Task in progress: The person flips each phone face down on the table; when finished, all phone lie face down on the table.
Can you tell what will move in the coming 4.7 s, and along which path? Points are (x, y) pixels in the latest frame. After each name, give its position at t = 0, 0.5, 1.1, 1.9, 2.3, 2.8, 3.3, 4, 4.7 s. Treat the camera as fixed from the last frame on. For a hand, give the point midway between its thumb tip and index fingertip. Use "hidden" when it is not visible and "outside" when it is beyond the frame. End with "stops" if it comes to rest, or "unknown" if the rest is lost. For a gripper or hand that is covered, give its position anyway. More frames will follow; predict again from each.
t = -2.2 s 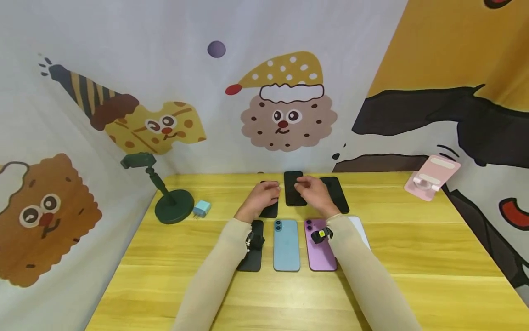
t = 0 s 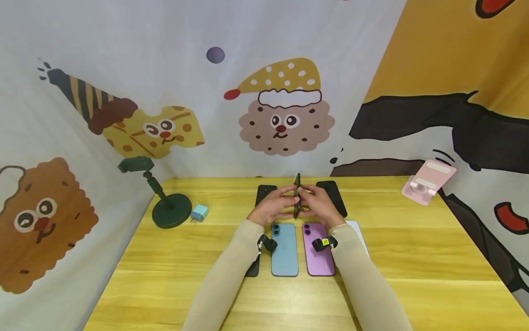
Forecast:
left hand: (301, 193) (297, 194) (292, 192) (291, 195) (293, 199) (292, 199) (291, 196) (314, 193) (327, 198)
right hand: (300, 187) (304, 187) (304, 182) (307, 191) (308, 195) (307, 199) (309, 196) (328, 187) (339, 191)

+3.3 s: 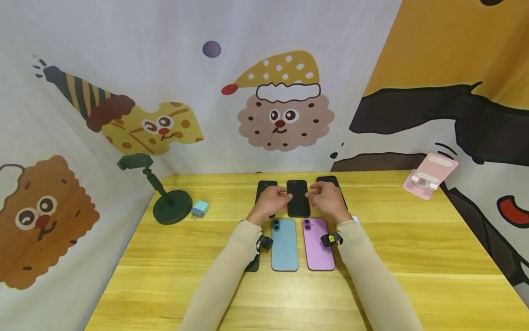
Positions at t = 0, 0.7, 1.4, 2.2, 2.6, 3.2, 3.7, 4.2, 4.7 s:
left hand: (291, 192) (314, 189) (327, 194) (325, 190) (333, 190) (331, 190) (331, 189) (327, 190) (324, 192)
right hand: (309, 192) (328, 182) (340, 187) (336, 187) (332, 184) (343, 182) (343, 178) (344, 183) (343, 189)

